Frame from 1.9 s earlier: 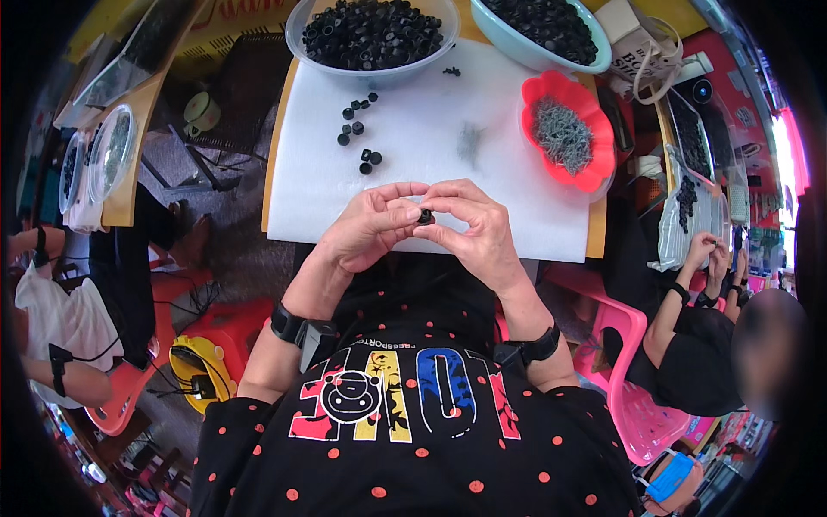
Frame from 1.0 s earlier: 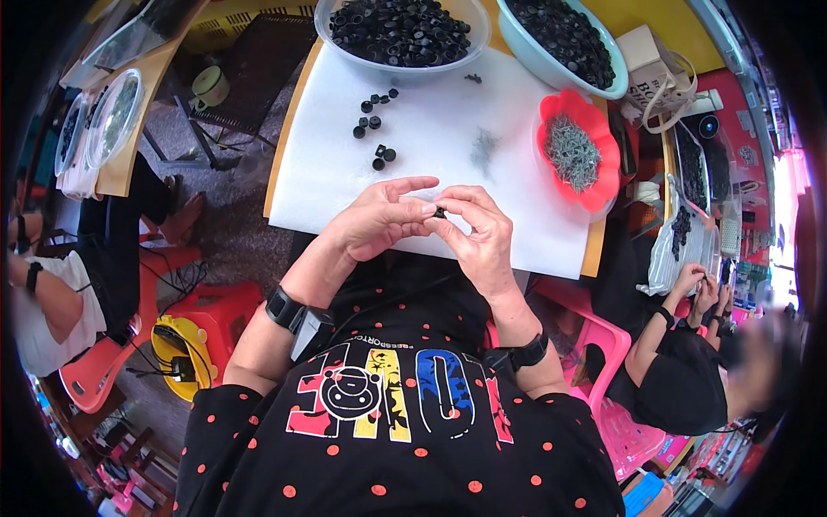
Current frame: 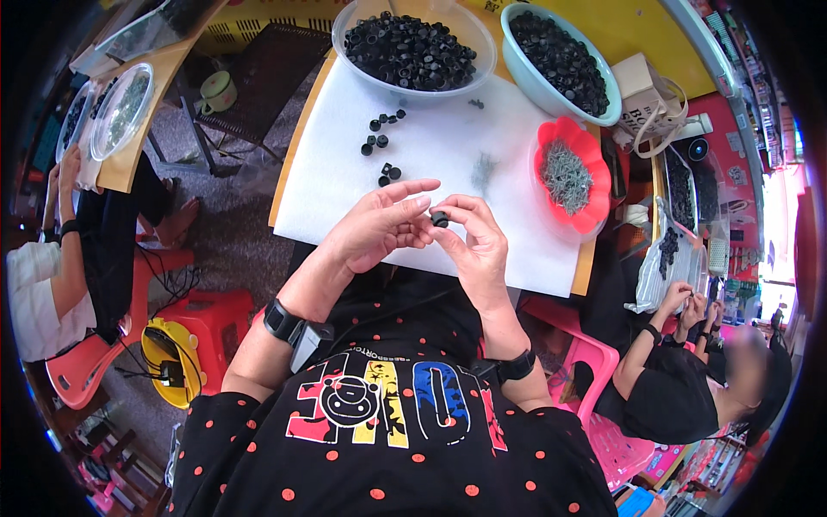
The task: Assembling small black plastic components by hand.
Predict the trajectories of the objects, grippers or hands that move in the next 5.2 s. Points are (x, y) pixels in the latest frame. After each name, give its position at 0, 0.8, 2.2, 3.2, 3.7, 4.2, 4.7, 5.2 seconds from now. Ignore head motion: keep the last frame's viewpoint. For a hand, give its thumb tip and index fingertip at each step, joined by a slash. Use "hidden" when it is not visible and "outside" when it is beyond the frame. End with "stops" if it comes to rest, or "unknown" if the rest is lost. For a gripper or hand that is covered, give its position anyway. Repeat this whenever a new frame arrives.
black plastic cap assembly: (439, 218) (454, 228) hidden hidden hidden hidden hidden hidden
small black plastic insert: (371, 140) (371, 140) (371, 140) (367, 138) (361, 128) (452, 212) (537, 227) (516, 224)
round black plastic cap: (394, 173) (394, 173) (394, 173) (379, 143) (412, 158) stops
left hand: (425, 205)/(434, 188) (446, 238)/(452, 216) (326, 165)/(326, 153) (362, 144)/(361, 132) (360, 137)/(360, 125) (437, 216)/(445, 200) (476, 200)/(481, 197) (491, 188)/(495, 186)
right hand: (426, 232)/(435, 210) (472, 231)/(439, 218) (465, 119)/(461, 107) (392, 150)/(393, 138) (513, 156)/(535, 126) (453, 216)/(448, 204) (539, 231)/(533, 219) (518, 227)/(510, 214)

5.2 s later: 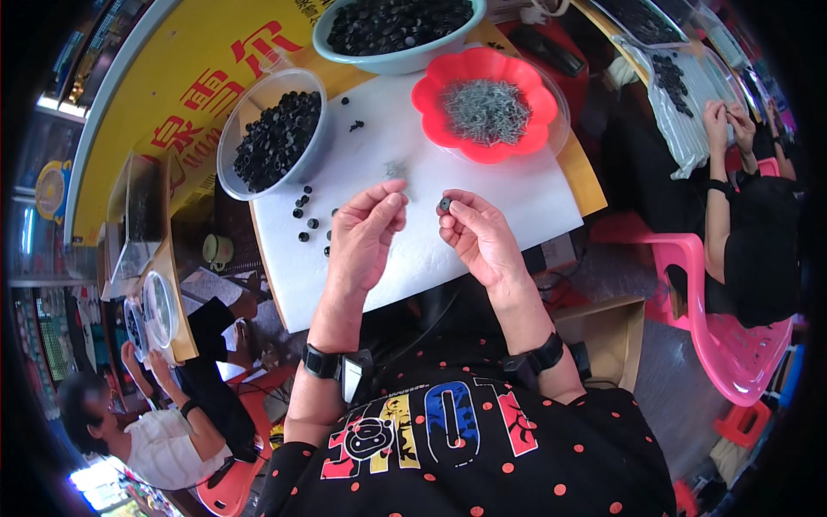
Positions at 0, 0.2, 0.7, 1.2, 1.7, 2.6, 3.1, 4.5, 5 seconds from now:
small black plastic insert: (445, 204) (432, 213) (427, 219) (423, 225) (423, 219) (423, 225) (405, 232) (390, 246) (385, 255)
round black plastic cap: (328, 251) (328, 251) (328, 251) (328, 251) (328, 251) (328, 251) (336, 247) (370, 249) (377, 255)
tiny metal spring: (406, 195) (417, 213) (419, 219) (417, 221) (413, 218) hidden hidden hidden hidden
left hand: (392, 194)/(399, 188) (404, 212)/(408, 203) (412, 218)/(412, 214) (412, 221)/(415, 217) (401, 216)/(408, 212) (330, 247)/(321, 239) (346, 249)/(340, 235) (364, 252)/(372, 234) (368, 254)/(382, 238)
right hand: (456, 202)/(444, 194) (442, 211)/(431, 204) (436, 216)/(425, 213) (429, 223)/(421, 217) (427, 221)/(422, 212) (422, 228)/(420, 215) (407, 241)/(402, 225) (395, 254)/(390, 237) (391, 262)/(386, 247)

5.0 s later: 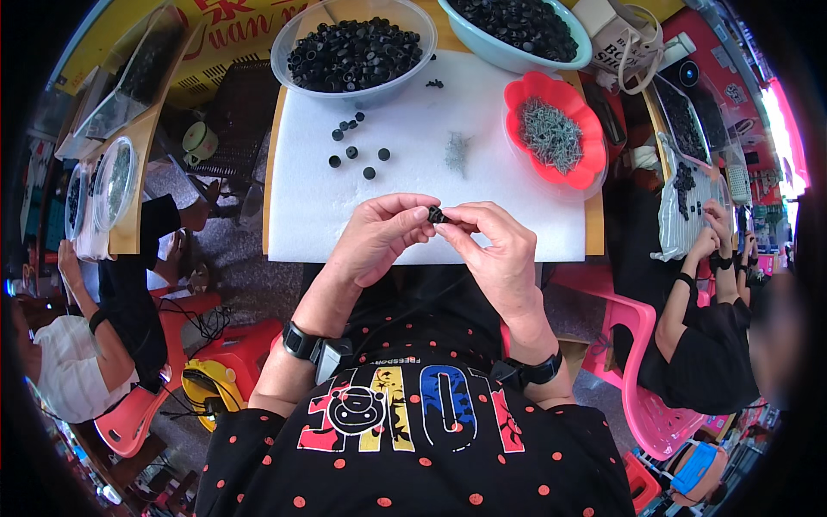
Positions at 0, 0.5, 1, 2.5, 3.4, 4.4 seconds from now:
small black plastic insert: (441, 217) (438, 227) (443, 235) (441, 216) (434, 213) hidden
round black plastic cap: (433, 213) (436, 224) (441, 234) (439, 217) (432, 214) (428, 210)
left hand: (417, 208)/(432, 199) (423, 212)/(436, 205) (430, 223)/(438, 209) (428, 205)/(432, 197) stops
right hand: (444, 226)/(450, 210) (439, 238)/(445, 207) (437, 252)/(440, 224) (434, 229)/(438, 210) (437, 223)/(437, 198) (433, 217)/(440, 201)

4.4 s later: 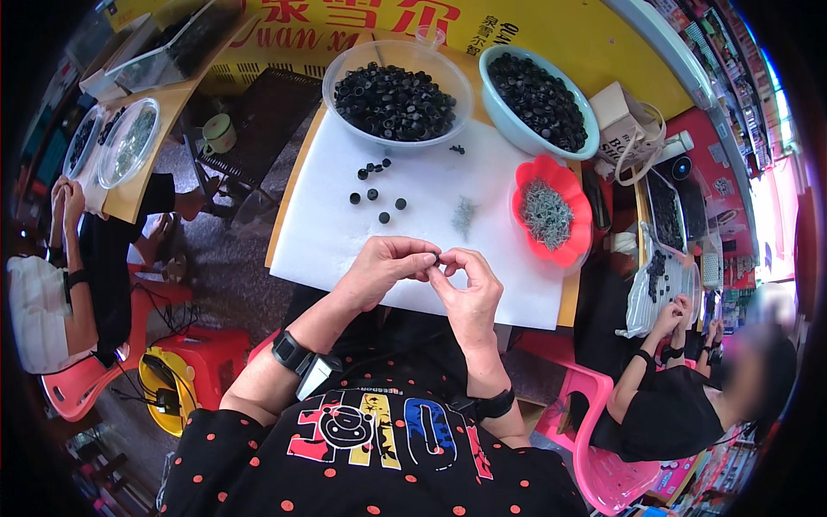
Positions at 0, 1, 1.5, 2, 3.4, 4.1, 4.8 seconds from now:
round black plastic cap: (437, 261) (428, 252) stops
left hand: (429, 256)/(437, 251) (417, 244)/(426, 241) (414, 240)/(424, 241) (415, 246)/(425, 242) stops
right hand: (434, 267)/(445, 255) (426, 258)/(436, 244) (424, 261)/(432, 246) (424, 263)/(429, 247) (427, 271)/(439, 252) stops

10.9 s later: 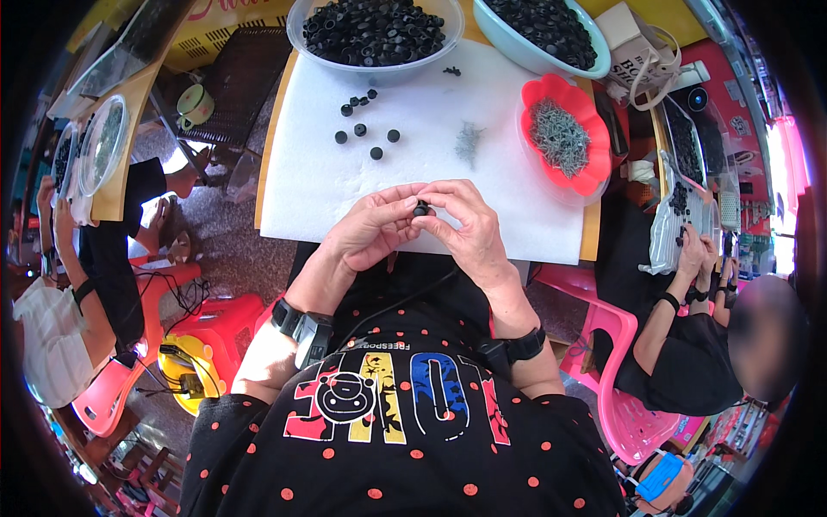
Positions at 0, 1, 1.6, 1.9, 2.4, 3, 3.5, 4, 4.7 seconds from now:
small black plastic insert: (424, 208) (436, 201) (452, 175) (446, 177) (441, 193) (444, 187) (429, 194) stops
round black plastic cap: (421, 208) (431, 196) (425, 176) (438, 179) (434, 193) (417, 185) (415, 189) (416, 190) (420, 195)
left hand: (411, 197)/(427, 189) (420, 195)/(428, 186) (431, 183)/(435, 172) (430, 176)/(434, 176) (428, 186)/(434, 186) (403, 181)/(417, 171) (400, 187)/(411, 173) (402, 188)/(413, 177) (404, 193)/(414, 183)
right hand: (416, 221)/(423, 199) (436, 208)/(443, 197) (452, 183)/(452, 166) (443, 191)/(448, 168) (442, 199)/(449, 182) (441, 196)/(448, 182) (430, 199)/(436, 184) (431, 201)/(437, 186) (424, 209)/(434, 185)

